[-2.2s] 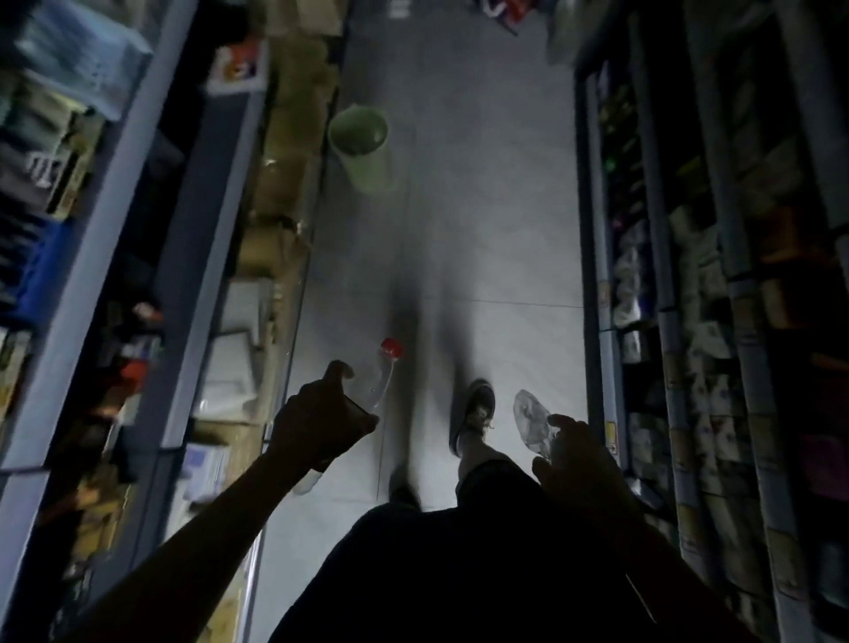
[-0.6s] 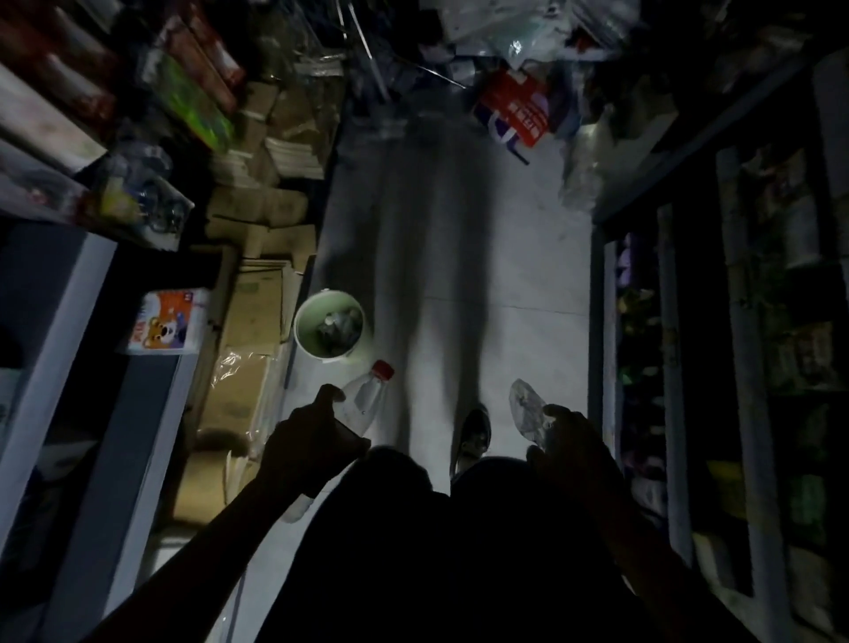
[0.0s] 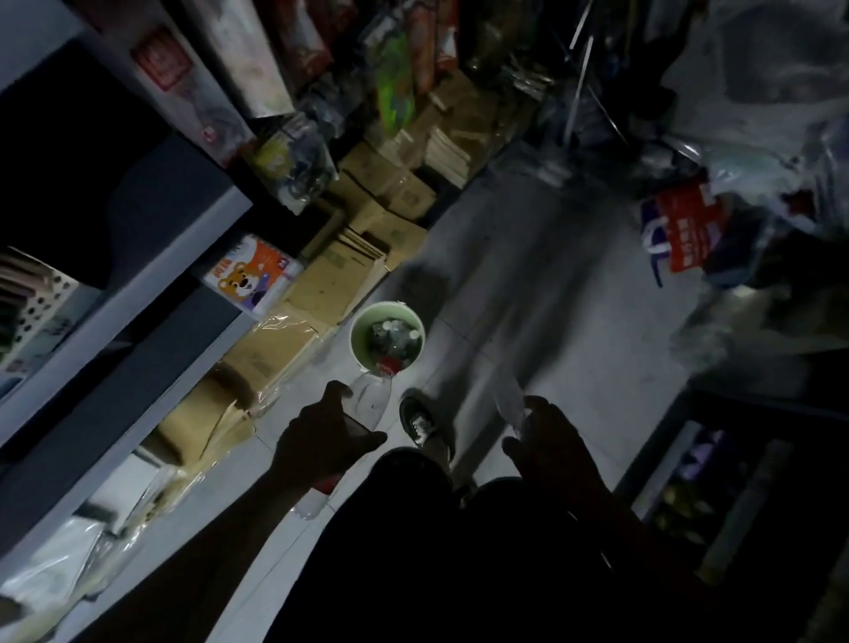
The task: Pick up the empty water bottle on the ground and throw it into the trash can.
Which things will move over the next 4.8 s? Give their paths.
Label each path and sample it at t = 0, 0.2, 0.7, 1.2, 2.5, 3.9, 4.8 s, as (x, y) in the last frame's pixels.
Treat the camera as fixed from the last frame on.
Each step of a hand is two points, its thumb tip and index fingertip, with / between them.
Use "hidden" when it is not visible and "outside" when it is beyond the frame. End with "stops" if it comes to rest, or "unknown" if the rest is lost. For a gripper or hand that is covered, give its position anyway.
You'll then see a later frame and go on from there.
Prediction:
tall clear bottle with red cap and red label: (350, 437) (344, 395) (382, 357) (367, 336) (395, 383) hidden hidden
clear bottle with blue label: (517, 418) (479, 370) (411, 341) (386, 324) (408, 363) hidden hidden
left hand: (390, 433)/(348, 392) (371, 381)/(337, 359) (384, 348)/(368, 359) (380, 348)/(372, 351) (475, 483)/(455, 487) outside outside
right hand: (499, 439)/(514, 402) (450, 389)/(474, 357) (405, 351)/(411, 354) (394, 343)/(402, 336) (469, 397)/(453, 393) outside outside

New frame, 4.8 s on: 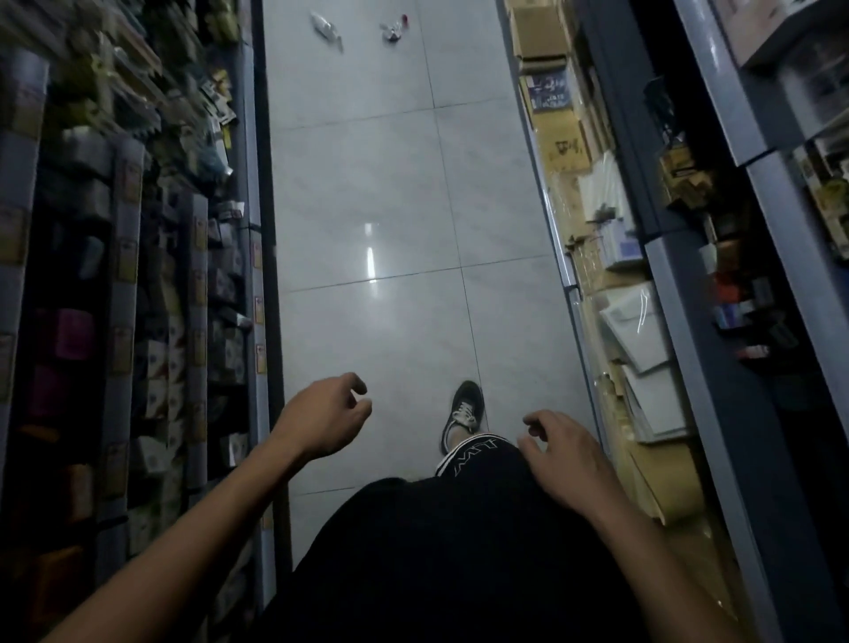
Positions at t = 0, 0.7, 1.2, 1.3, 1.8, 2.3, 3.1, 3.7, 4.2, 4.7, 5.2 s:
white-label bottle with red characters: (326, 30) (326, 30) (326, 30) (326, 30) (326, 30) (326, 30) (326, 30) (326, 30) (326, 30) (331, 15) outside
small crumpled bottle with red cap: (395, 30) (395, 30) (395, 30) (395, 30) (395, 30) (395, 30) (395, 30) (395, 30) (395, 30) (388, 26) outside
left hand: (369, 394)/(365, 385) (338, 197)/(335, 203) (348, 24)/(349, 38) outside/(357, 12) outside outside outside outside outside (342, 14)/(329, 19) outside
right hand: (521, 426)/(523, 414) (444, 148)/(448, 150) (460, 40)/(464, 52) (467, 16)/(470, 29) outside outside outside outside outside (375, 24)/(397, 30) outside

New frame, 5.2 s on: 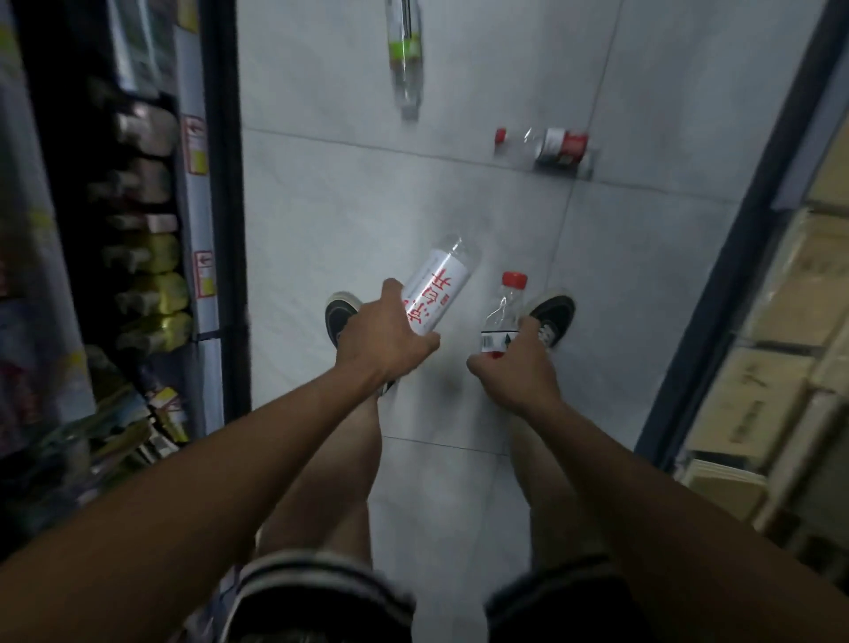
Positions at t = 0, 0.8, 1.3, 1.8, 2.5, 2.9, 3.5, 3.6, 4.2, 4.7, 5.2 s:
white-label bottle with red characters: (431, 292) outside outside outside outside outside outside outside outside outside outside
small crumpled bottle with red cap: (501, 329) outside outside outside outside outside outside outside outside outside outside
left hand: (441, 342)/(404, 301) outside outside outside outside outside outside outside outside outside outside
right hand: (475, 362)/(519, 323) outside outside outside outside outside outside outside outside outside outside

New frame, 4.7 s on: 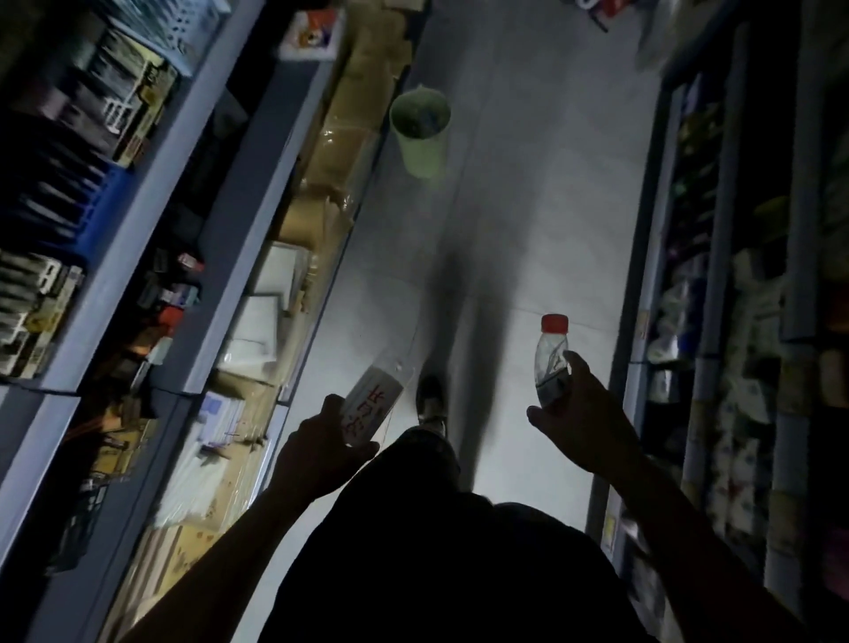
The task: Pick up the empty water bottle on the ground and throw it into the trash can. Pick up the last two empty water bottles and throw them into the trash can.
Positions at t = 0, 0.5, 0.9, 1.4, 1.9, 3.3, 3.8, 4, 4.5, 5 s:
white-label bottle with red characters: (370, 402) (453, 194) (503, 127) (479, 48) outside (410, 125) stops
small crumpled bottle with red cap: (552, 369) (612, 282) (666, 112) outside outside (427, 100) (435, 100) (435, 100) (435, 100) hidden
left hand: (376, 446)/(345, 411) (461, 203)/(440, 168) (524, 123)/(498, 96) (503, 24)/(469, 23) outside (419, 104)/(406, 119) (429, 67)/(425, 79) (436, 15)/(428, 39) outside/(497, 1) (636, 15)/(629, 46)
right hand: (525, 411)/(565, 351) (578, 305)/(625, 271) (644, 124)/(668, 103) (604, 7)/outside outside (429, 108)/(429, 110) (453, 61)/(455, 67) (460, 13)/(457, 21) outside outside

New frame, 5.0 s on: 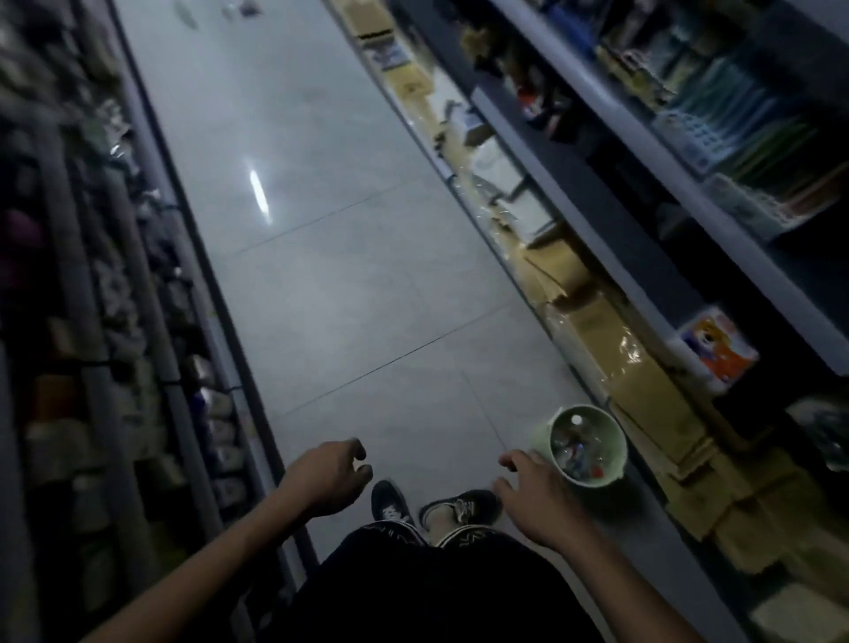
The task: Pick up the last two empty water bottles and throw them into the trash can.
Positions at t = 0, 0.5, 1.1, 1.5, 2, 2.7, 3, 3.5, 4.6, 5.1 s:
left hand: (371, 464)/(363, 451) (332, 448)/(325, 440) (335, 383)/(326, 387) (267, 282)/(265, 290) (253, 147)/(252, 158) (207, 68)/(208, 86) (177, 3)/(179, 20) outside outside outside
right hand: (496, 477)/(500, 462) (462, 439)/(466, 425) (423, 293)/(423, 288) (374, 218)/(379, 217) (374, 145)/(382, 150) (277, 6)/(285, 18) outside outside outside outside

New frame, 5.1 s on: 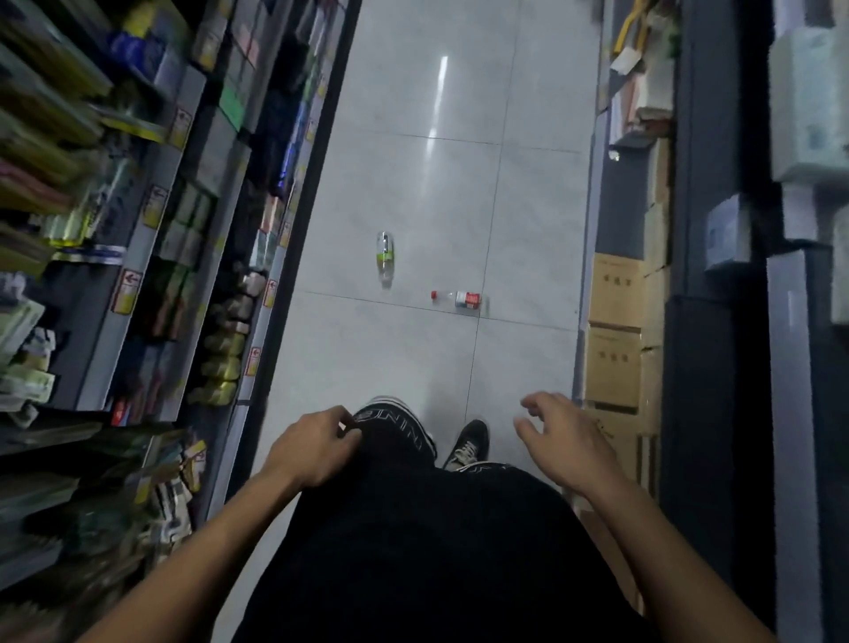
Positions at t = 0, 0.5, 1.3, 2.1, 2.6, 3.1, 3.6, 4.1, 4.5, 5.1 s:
clear bottle with green and white label: (385, 257) (385, 257) (385, 257) (413, 224) (435, 122) (422, 124) (445, 204) (399, 425) (292, 591) outside
clear bottle with red and white label: (459, 300) (459, 300) (459, 300) (466, 235) (505, 120) (495, 166) (458, 318) (305, 557) (126, 634) outside
left hand: (358, 424)/(354, 422) (344, 258)/(344, 264) (402, 254)/(387, 256) (420, 229)/(404, 225) (431, 131)/(414, 118) (401, 132)/(398, 109) (411, 211)/(432, 183) (359, 413)/(410, 405) (267, 557)/(313, 588) outside
right hand: (517, 410)/(521, 396) (468, 255)/(474, 255) (444, 282)/(446, 284) (456, 242)/(473, 245) (496, 132)/(519, 136) (471, 180)/(509, 188) (415, 321)/(449, 350) (273, 520)/(275, 566) (125, 587)/(105, 612) outside

